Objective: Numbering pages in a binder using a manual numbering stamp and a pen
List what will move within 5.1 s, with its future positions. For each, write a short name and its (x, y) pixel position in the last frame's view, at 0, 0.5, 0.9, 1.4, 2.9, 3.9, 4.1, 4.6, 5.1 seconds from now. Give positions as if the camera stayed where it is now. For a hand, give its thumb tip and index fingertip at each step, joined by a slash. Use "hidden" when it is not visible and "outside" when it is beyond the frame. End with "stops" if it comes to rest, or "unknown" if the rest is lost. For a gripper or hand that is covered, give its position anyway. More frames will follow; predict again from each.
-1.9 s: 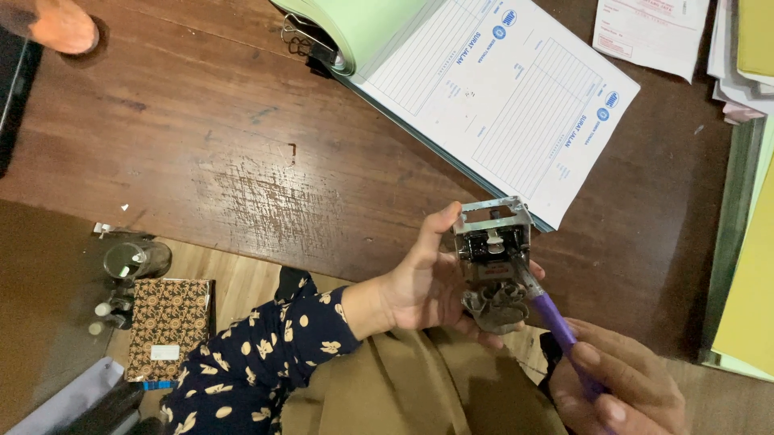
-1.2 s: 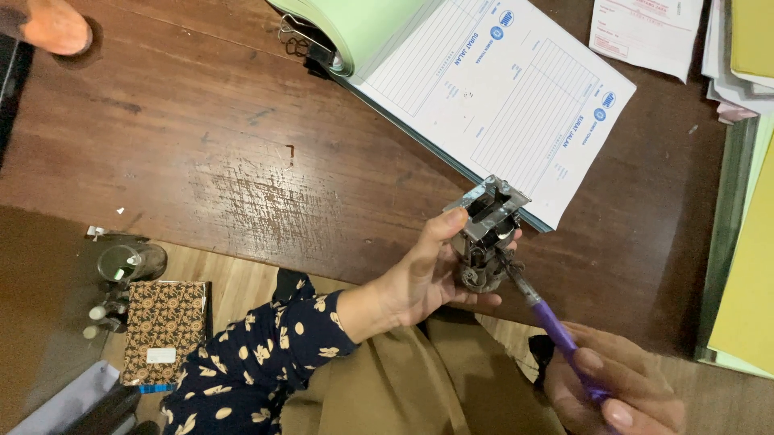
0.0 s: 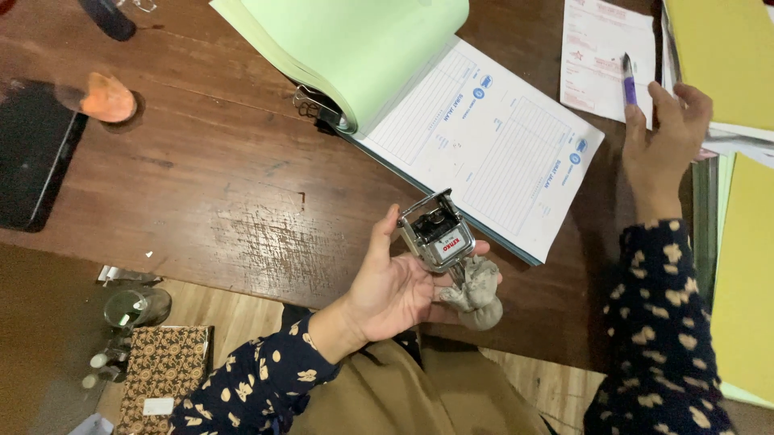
metal numbering stamp: (447, 251) (504, 217) (614, 109) (601, 120) (578, 143) (599, 133) (603, 131) (593, 147) (652, 130)
clipped pad of multicolored form pages: (447, 121) (447, 121) (447, 121) (447, 121) (442, 106) stops
left hand: (394, 206)/(483, 244) (394, 189)/(461, 265) (111, 107)/(100, 90) unknown
right hand: (629, 109)/(645, 87) (537, 243)/(552, 211) (645, 67)/(666, 70) (636, 47)/(653, 81) (626, 67)/(624, 99) (628, 66)/(626, 99) (661, 59)/(652, 95) (636, 63)/(634, 98) (744, 51)/(721, 101)

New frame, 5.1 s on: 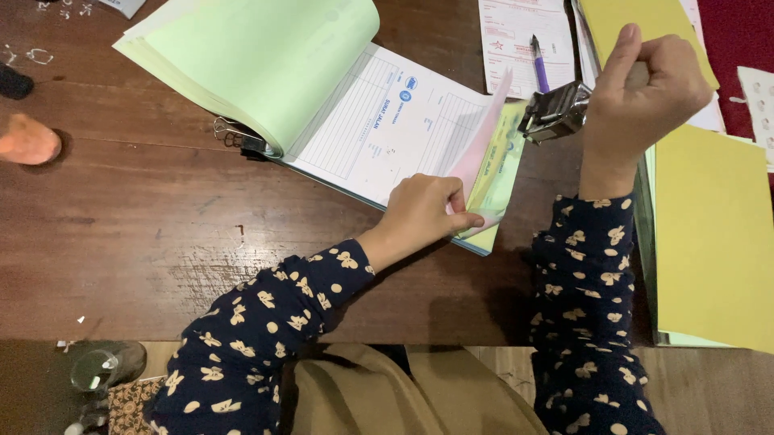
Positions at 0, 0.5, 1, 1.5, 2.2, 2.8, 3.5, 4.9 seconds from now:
metal numbering stamp: (564, 111) (505, 133) (532, 120) (645, 113) (613, 129) (434, 171) (419, 201) (419, 222)
clipped pad of multicolored form pages: (373, 112) (372, 113) (368, 114) (366, 114) (365, 125) (342, 118) stops
left hand: (482, 224)/(455, 219) (484, 225)/(446, 219) (471, 221)/(485, 197) (475, 226)/(468, 225) (204, 42)/(189, 34) (368, 152)/(480, 203) (367, 179)/(450, 205) (425, 277)/(406, 194)
right hand: (624, 26)/(616, 75) (532, 60)/(534, 89) (595, 31)/(597, 76) (729, 60)/(750, 46) (684, 34)/(689, 73) (473, 205)/(432, 229) (422, 259)/(410, 272) (430, 273)/(453, 223)

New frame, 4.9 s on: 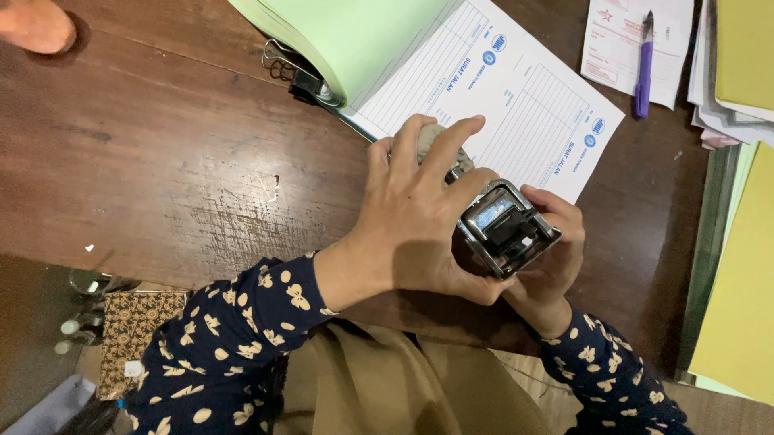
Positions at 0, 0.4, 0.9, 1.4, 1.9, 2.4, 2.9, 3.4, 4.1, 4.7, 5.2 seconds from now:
metal numbering stamp: (496, 217) (492, 214) (495, 189) (494, 194) (502, 203) (520, 238) (524, 231) (494, 203) (500, 220) (485, 188) (638, 161)
left hand: (507, 293)/(487, 181) (503, 280)/(486, 182) (469, 191)/(524, 203) (488, 200)/(506, 218) (499, 222)/(510, 219) (504, 284)/(524, 206) (506, 270)/(525, 200) (455, 160)/(528, 193) (451, 153)/(540, 224) (431, 127)/(517, 222) (124, 18)/(68, 3)
right hand: (492, 276)/(530, 224) (497, 258)/(529, 221) (547, 247)/(528, 236) (531, 220)/(517, 225) (527, 229)/(515, 232) (547, 269)/(532, 261) (550, 254)/(528, 238) (646, 270)/(587, 277) (625, 245)/(601, 281) (442, 281)/(449, 265) (699, 86)/(704, 116)

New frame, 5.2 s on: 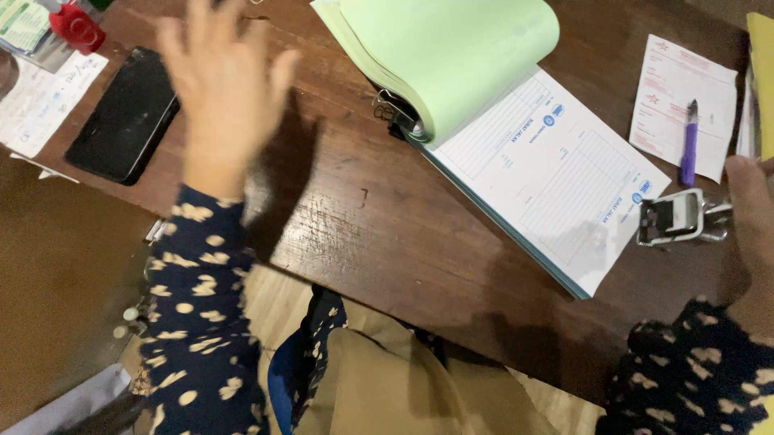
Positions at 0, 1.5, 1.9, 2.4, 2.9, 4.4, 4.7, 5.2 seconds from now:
metal numbering stamp: (685, 217) (648, 177) (647, 180) (736, 180) (660, 185) (658, 179) (645, 192) (705, 177)
clipped pad of multicolored form pages: (514, 139) (514, 139) (517, 123) stops
left hand: (304, 65)/(271, 52) (613, 296)/(605, 241) (608, 265)/(590, 265) (604, 264)/(578, 252) (600, 269)/(631, 223) (605, 269)/(561, 251) (604, 267)/(609, 211) (601, 265)/(573, 251)
right hand: (739, 157)/(746, 183) (701, 107)/(706, 145) (710, 104)/(711, 141) outside (716, 104)/(710, 141) (743, 107)/(727, 143) (707, 117)/(694, 146) outside

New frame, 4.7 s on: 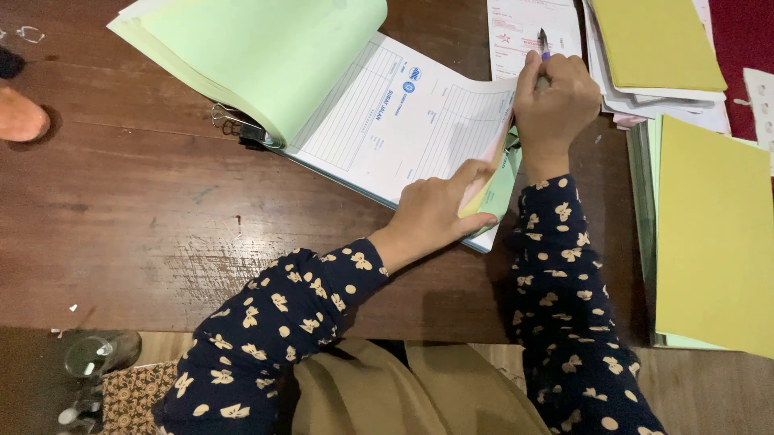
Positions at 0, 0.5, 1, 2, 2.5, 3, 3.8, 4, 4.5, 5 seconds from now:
metal numbering stamp: (513, 139) (555, 111) (512, 135) (553, 109) (526, 115) (515, 144) (593, 112) (577, 110) (520, 125) (581, 100)
left hand: (495, 223)/(481, 169) (492, 222)/(467, 216) (492, 220)/(485, 212) (494, 222)/(455, 218) (492, 220)/(471, 215) (494, 222)/(485, 169) (445, 183)/(418, 177) (292, 56)/outside (328, 134)/(325, 68) (33, 124)/(3, 104)
right hand: (538, 53)/(539, 84) (635, 18)/(627, 74) (542, 50)/(543, 82) (617, 22)/(609, 69) (581, 30)/(573, 73) (542, 48)/(543, 82) (712, 8)/(691, 73) (675, 8)/(659, 67) (557, 27)/(574, 84) (642, 1)/(620, 49)

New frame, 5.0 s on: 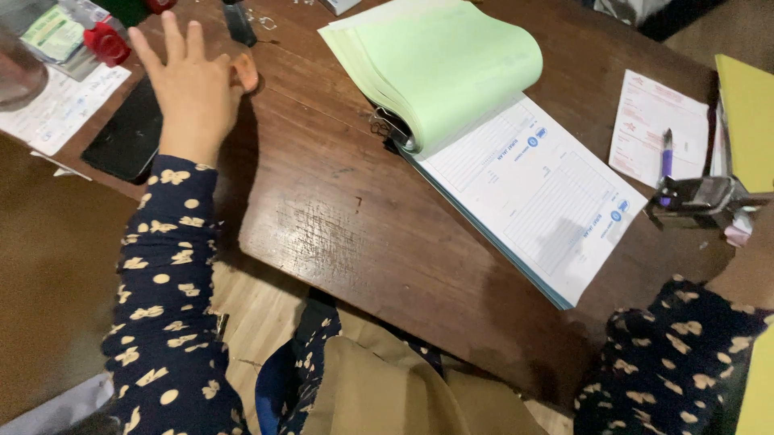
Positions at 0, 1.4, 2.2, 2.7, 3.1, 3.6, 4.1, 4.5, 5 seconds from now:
metal numbering stamp: (701, 202) (650, 202) (625, 205) (667, 202) (618, 205) (629, 215) (633, 202) (632, 203) (673, 202)
left hand: (246, 84)/(233, 64) (581, 271)/(571, 268) (575, 284)/(596, 241) (577, 281)/(540, 269) (576, 279)/(571, 266) (578, 279)/(562, 250) (576, 277)/(563, 271) (577, 282)/(576, 237) (575, 281)/(544, 269)
right hand: outside/(758, 167) (745, 136)/(727, 172) (686, 139)/(679, 171) (760, 141)/(739, 177) (682, 144)/(670, 172) (689, 142)/(678, 174) (716, 144)/(698, 181) (693, 140)/(683, 170) (770, 140)/(749, 179)

